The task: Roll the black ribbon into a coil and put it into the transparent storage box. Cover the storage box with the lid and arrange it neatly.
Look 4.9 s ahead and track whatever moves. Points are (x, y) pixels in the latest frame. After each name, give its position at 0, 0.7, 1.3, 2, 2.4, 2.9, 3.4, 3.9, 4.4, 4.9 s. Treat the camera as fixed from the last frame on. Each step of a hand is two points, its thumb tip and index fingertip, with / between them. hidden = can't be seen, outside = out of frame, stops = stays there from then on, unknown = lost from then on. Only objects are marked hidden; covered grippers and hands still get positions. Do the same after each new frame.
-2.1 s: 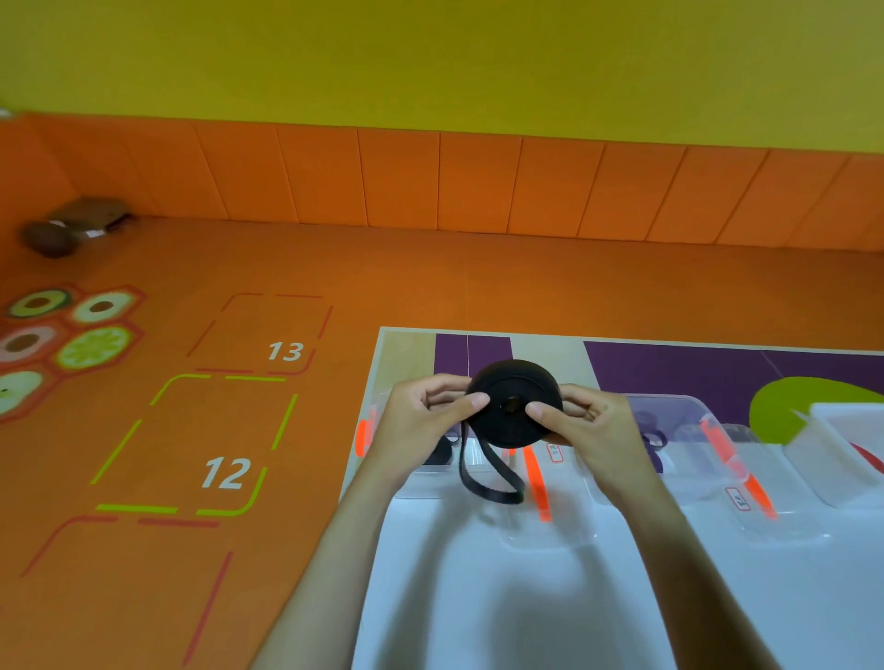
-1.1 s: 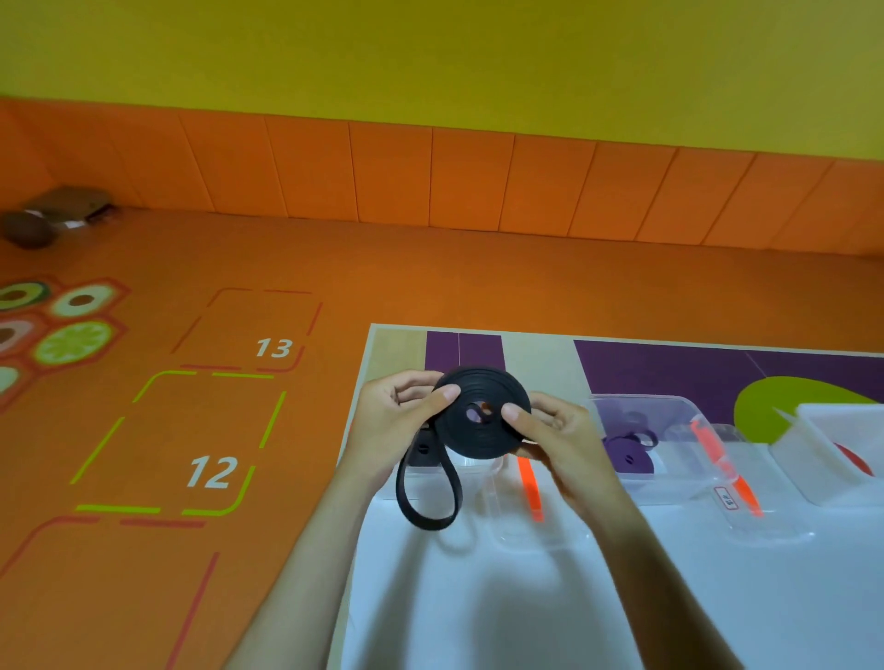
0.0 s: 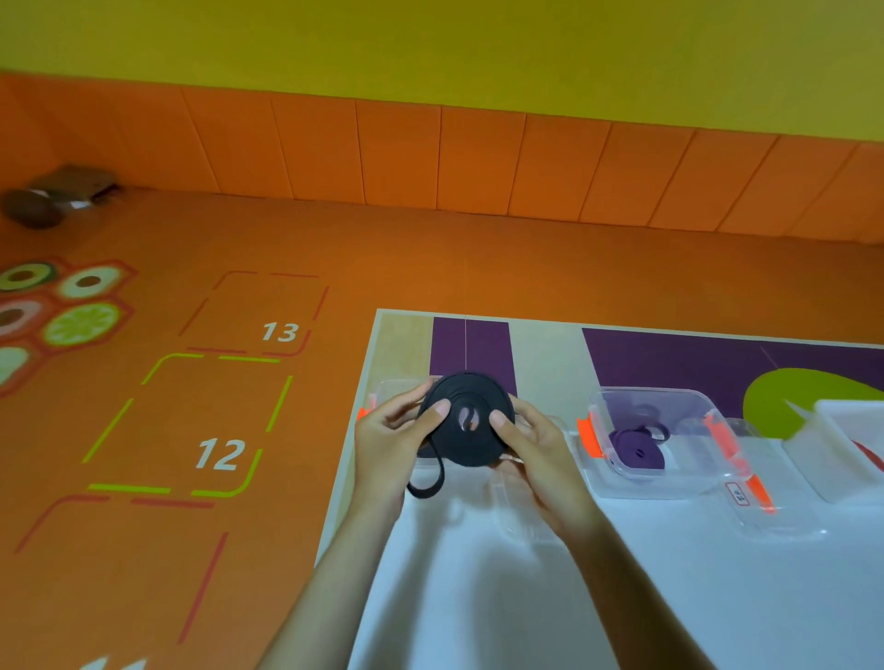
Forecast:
black ribbon coil: (467, 419) (439, 417) (429, 439) stops
clear lid with orange handle: (526, 497) (526, 497) (526, 497) (526, 497) (526, 497) (526, 497) (541, 518) (574, 569) (483, 504) (437, 411)
left hand: (446, 409)/(431, 385) (419, 398)/(412, 397) (425, 436)/(408, 416) (432, 436)/(422, 400) (516, 509)/(524, 493) (556, 523)/(531, 500) (509, 552)/(503, 548) (566, 569)/(584, 536) (469, 507)/(484, 483) (420, 411)/(429, 394)
right hand: (495, 414)/(487, 402) (457, 413)/(455, 423) (439, 451)/(450, 446) (464, 425)/(460, 416) (585, 520)/(580, 501) (579, 530)/(582, 520) (610, 567)/(618, 563) (667, 533)/(661, 514) (564, 439)/(558, 431) (515, 384)/(523, 388)

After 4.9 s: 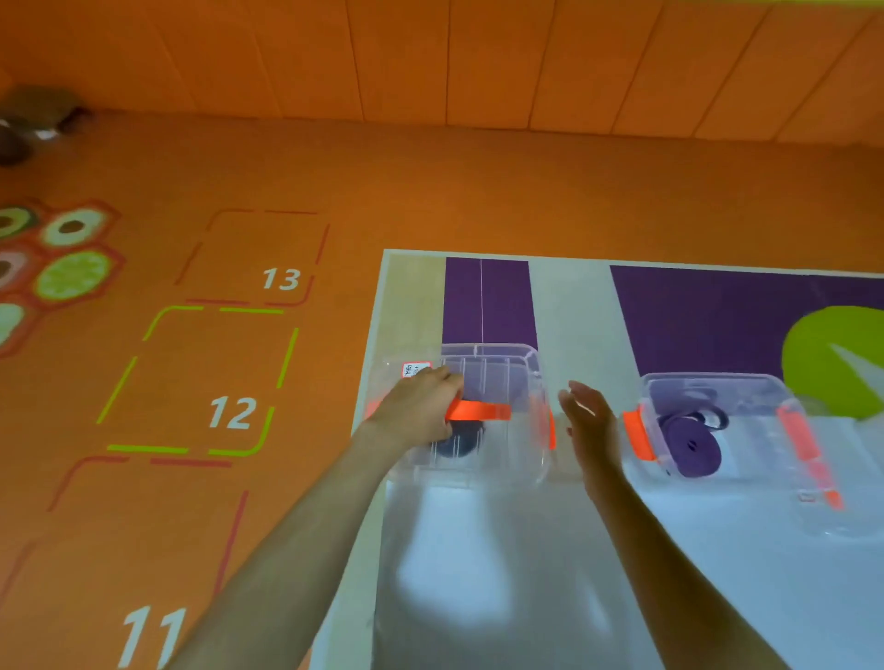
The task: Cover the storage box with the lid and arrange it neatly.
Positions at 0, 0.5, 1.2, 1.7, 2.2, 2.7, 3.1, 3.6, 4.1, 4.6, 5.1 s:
clear lid with orange handle: (826, 481) (826, 481) (826, 481) (826, 481) (826, 481) (826, 481) (826, 481) (817, 465) outside outside (725, 415)
left hand: (441, 423)/(452, 401) (452, 419)/(465, 411) (384, 421)/(379, 426) (388, 424)/(382, 413) (523, 493)/(537, 471) (758, 610)/(769, 592) (786, 531)/(793, 518) (808, 505)/(808, 482) (836, 500)/(837, 480) (867, 431)/(840, 401) (663, 426)/(646, 411)
right hand: (559, 389)/(565, 386) (529, 420)/(547, 408) (531, 426)/(549, 413) (538, 430)/(541, 420) (680, 508)/(666, 494) outside (876, 510)/(865, 495) (821, 476)/(835, 467) outside outside (792, 444)/(803, 407)

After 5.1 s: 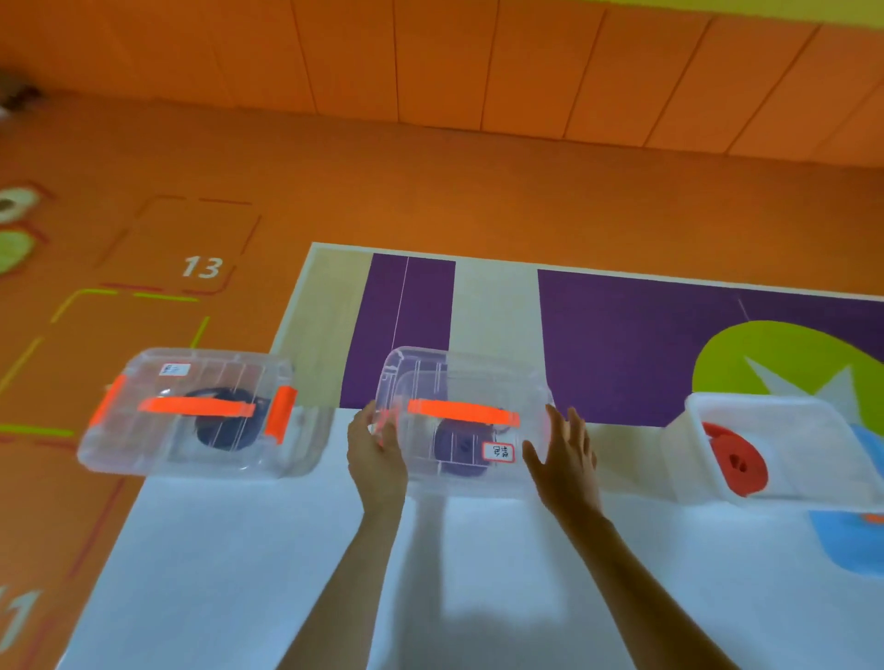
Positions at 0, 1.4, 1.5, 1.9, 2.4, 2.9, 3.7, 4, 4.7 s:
clear lid with orange handle: (463, 414) (474, 432) stops
blue lid with orange handle: (856, 517) (856, 517) (856, 517) (856, 517) (856, 517) (856, 517) (869, 503) outside (802, 448)
left hand: (387, 423)/(378, 407) (399, 440)/(392, 443) (401, 438)/(378, 437) (401, 437)/(390, 426) (432, 450)/(420, 416) (714, 515)/(722, 493) (804, 520)/(820, 493) (835, 514)/(850, 496) (731, 452)/(705, 435)
right hand: (528, 447)/(550, 411) (554, 459)/(565, 447) (554, 446)/(570, 438) (548, 439)/(559, 441) (592, 450)/(592, 439) (839, 503)/(832, 483) outside/(876, 524) outside (818, 439)/(808, 436)

